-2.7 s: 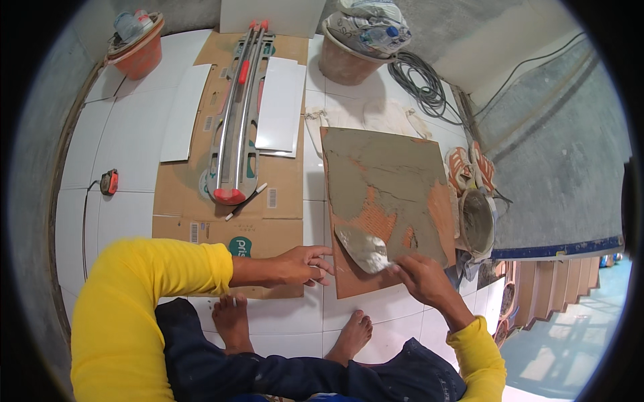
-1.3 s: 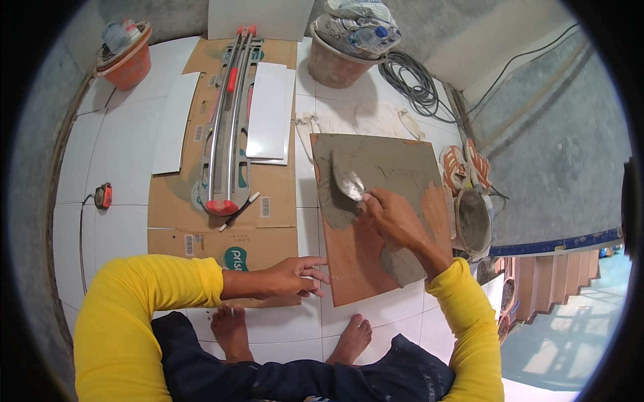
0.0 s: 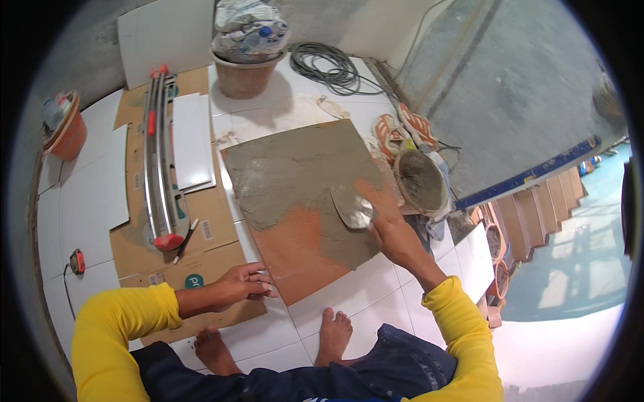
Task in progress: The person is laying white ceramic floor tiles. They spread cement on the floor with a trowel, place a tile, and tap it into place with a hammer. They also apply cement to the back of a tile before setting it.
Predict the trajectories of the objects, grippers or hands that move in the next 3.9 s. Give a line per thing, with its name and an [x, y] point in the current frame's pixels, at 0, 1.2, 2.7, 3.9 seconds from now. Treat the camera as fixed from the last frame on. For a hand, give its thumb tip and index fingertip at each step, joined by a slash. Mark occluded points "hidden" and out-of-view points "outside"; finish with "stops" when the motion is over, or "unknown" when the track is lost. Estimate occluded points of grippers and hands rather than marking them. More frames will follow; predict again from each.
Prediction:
metal trowel with wooden handle: [360, 215] [410, 189] [319, 271] [351, 274]
left hand: [268, 287]/[276, 269] [263, 278]/[261, 277] [265, 291]/[269, 267] [280, 302]/[288, 280]
right hand: [372, 229]/[377, 227] [420, 192]/[427, 202] [342, 266]/[349, 270] [342, 298]/[351, 290]

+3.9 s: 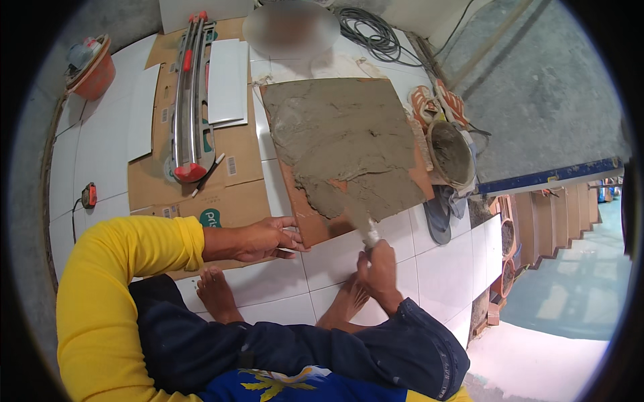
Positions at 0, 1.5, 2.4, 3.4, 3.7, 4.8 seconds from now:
metal trowel with wooden handle: [368, 231] [319, 198] [390, 259] [366, 194] [377, 247] [412, 209]
left hand: [294, 247]/[304, 227] [283, 250]/[299, 228] [277, 249]/[294, 228] [225, 217]/[239, 201] [261, 206]/[282, 184] [305, 176]/[341, 167]
right hand: [356, 255]/[366, 248] [335, 202]/[348, 211] [400, 274]/[404, 269] [378, 209]/[373, 216] [389, 270]/[391, 262] [411, 232]/[419, 225]

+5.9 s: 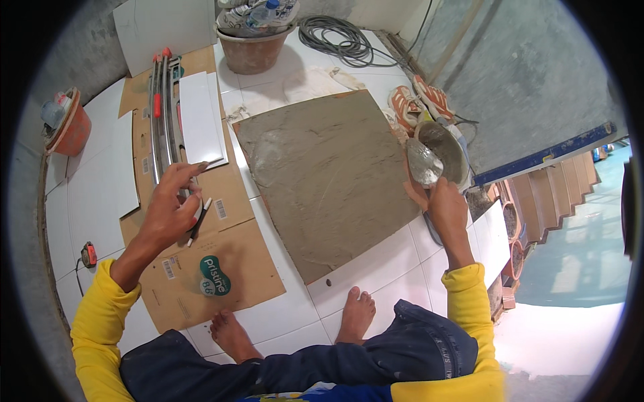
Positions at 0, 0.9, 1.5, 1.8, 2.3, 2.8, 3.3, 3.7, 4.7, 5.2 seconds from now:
metal trowel with wooden handle: [430, 175] [428, 212] [441, 229] [421, 212] [420, 191] [412, 207] [407, 158] [394, 179] [409, 247] [388, 242]
left hand: [194, 197]/[204, 167] [212, 197]/[223, 171] [221, 199]/[233, 173] [219, 201]/[230, 175] [221, 202]/[228, 181] [214, 204]/[224, 179] [211, 210]/[220, 185] [212, 210]/[223, 186] [224, 209]/[235, 182] [218, 209]/[226, 184]
right hand: [427, 187]/[435, 190] [430, 224]/[437, 230] [450, 237]/[444, 245] [433, 219]/[432, 230] [431, 199]/[432, 203] [423, 214]/[423, 223] [413, 165]/[417, 178] [415, 183]/[417, 195] [413, 268]/[410, 268] [399, 259]/[395, 262]

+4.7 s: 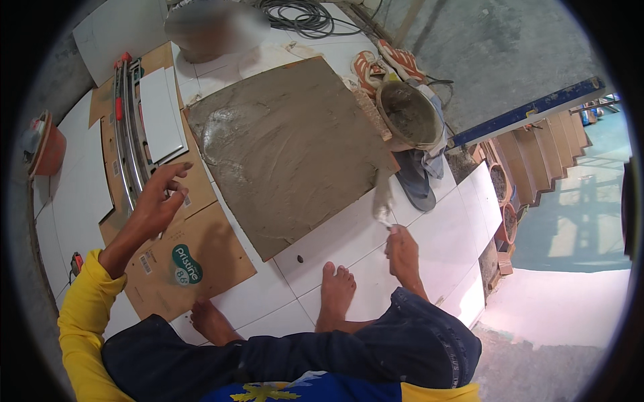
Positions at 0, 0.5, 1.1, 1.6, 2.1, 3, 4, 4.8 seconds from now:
metal trowel with wooden handle: [383, 213] [358, 209] [358, 257] [328, 280] [413, 222] [358, 230] [408, 126] [408, 126]
left hand: [181, 194]/[188, 166] [176, 195]/[181, 169] [177, 205]/[182, 183] [172, 209]/[176, 186] [172, 211]/[176, 188] [180, 210]/[185, 188] [169, 129]/[193, 122] [207, 114]/[231, 117]
right hand: [391, 235]/[389, 236] [372, 227]/[369, 230] [379, 267]/[382, 261] [349, 280]/[354, 277] [392, 242]/[402, 239] [374, 242]/[372, 253] [390, 207]/[380, 202] [362, 199]/[354, 193]

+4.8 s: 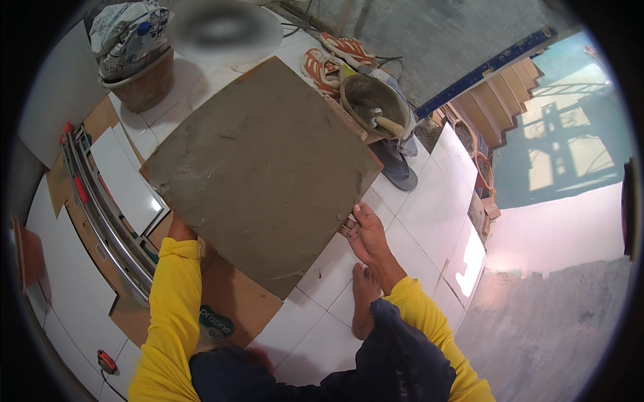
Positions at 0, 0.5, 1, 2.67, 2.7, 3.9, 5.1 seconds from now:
large white tile with cement-coated back: [264, 176] [287, 169] [357, 168] [486, 362] [481, 355] [379, 368] [377, 385]
left hand: [176, 169]/[201, 163] [241, 174]/[265, 176] [309, 203]/[325, 208] [502, 328]/[498, 302] [492, 316]/[485, 292] [404, 337]/[403, 330] [400, 361]/[400, 353]
right hand: [356, 205]/[346, 200] [444, 210]/[424, 200] outside outside outside outside/[355, 401] outside

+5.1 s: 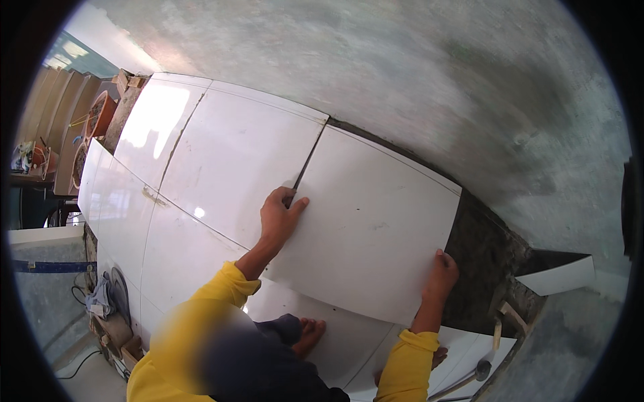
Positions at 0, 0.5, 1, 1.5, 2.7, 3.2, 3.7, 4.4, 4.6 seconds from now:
rubber mallet with wooden handle: [465, 381] [465, 381] [465, 381] [465, 381] [465, 381] [465, 381] [464, 376] [506, 352] [490, 292]
left hand: [305, 200]/[293, 197] [304, 191]/[294, 186] [300, 182]/[297, 182] [308, 182]/[297, 189] [298, 215]/[287, 191] [301, 217]/[295, 191] [359, 260]/[362, 228] [353, 251]/[353, 219] [360, 252]/[359, 219]
right hand: [438, 251]/[437, 254] [438, 248]/[436, 251] [437, 246]/[438, 248] [439, 244]/[441, 246] [431, 240]/[434, 246] [434, 241]/[438, 245] [469, 374]/[469, 377] [488, 348]/[478, 349] [467, 303]/[460, 306]

